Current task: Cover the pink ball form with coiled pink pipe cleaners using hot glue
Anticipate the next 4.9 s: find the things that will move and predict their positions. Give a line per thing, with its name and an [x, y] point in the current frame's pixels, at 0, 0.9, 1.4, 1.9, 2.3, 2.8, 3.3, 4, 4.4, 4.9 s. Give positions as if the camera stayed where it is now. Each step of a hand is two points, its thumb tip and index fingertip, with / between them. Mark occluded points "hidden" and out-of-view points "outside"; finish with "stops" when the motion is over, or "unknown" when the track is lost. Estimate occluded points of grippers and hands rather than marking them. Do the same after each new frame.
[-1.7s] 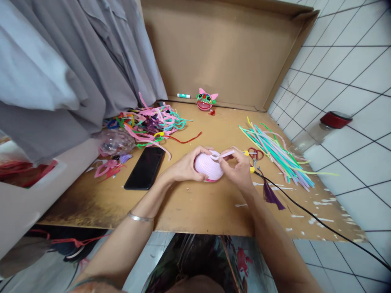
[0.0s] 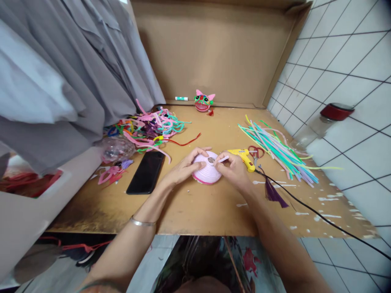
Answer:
right hand: [217, 165]/[216, 166] [216, 166]/[216, 167] [216, 167]/[215, 167] [215, 167]/[215, 167] [215, 165]/[215, 166] [214, 166]/[208, 168] [215, 169]/[209, 168] [213, 180]/[209, 167] [210, 183]/[207, 167] [208, 184]/[207, 166]

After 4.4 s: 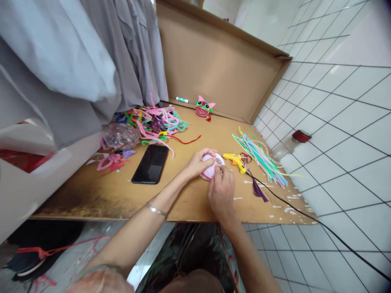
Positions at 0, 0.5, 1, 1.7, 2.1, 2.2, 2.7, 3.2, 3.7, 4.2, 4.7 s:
left hand: [214, 161]/[214, 158] [215, 161]/[214, 158] [216, 161]/[214, 159] [212, 161]/[212, 156] [211, 160]/[212, 159] [211, 160]/[213, 159] [203, 162]/[211, 159] [208, 163]/[214, 158] [208, 160]/[214, 157] stops

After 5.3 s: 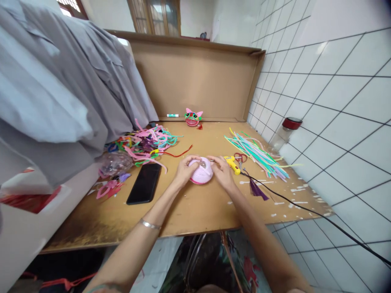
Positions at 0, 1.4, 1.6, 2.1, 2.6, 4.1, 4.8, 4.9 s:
right hand: [212, 163]/[206, 158] [205, 162]/[205, 167] [207, 160]/[206, 164] [206, 160]/[202, 161] [204, 162]/[197, 159] [205, 164]/[200, 157] [205, 163]/[205, 164] [205, 163]/[204, 164]

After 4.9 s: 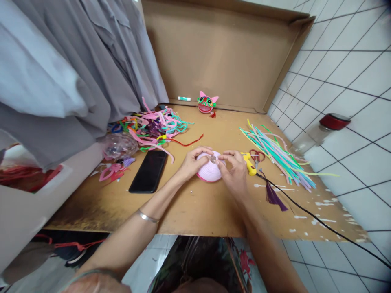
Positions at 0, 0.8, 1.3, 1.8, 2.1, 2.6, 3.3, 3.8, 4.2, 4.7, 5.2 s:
right hand: [218, 159]/[217, 160] [219, 160]/[216, 161] [228, 165]/[219, 157] [219, 161]/[217, 155] [218, 160]/[215, 158] [217, 161]/[212, 156] [219, 160]/[213, 154] [216, 161]/[210, 156] [217, 160]/[212, 155] [228, 159]/[218, 156] [222, 160]/[212, 155]

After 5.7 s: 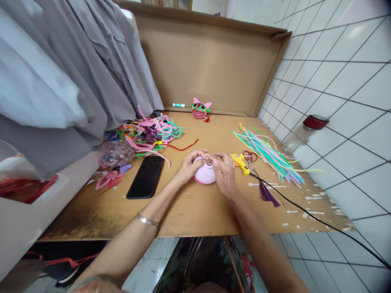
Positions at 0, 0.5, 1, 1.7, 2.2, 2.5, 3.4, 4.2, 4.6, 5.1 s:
yellow hot glue gun: [240, 161] [240, 161] [240, 161] [240, 161] [237, 159] [236, 159] [235, 147] [231, 148] stops
left hand: [204, 163]/[204, 161] [203, 161]/[206, 162] [203, 162]/[209, 161] [214, 183]/[211, 158] [208, 173]/[203, 153] [209, 175]/[205, 153] [209, 177]/[206, 154] stops
right hand: [215, 161]/[206, 157] [213, 162]/[206, 159] [215, 160]/[209, 157] [214, 161]/[208, 157] [232, 159]/[244, 157] [233, 162]/[245, 160] [234, 153]/[242, 147] [231, 155]/[237, 149] stops

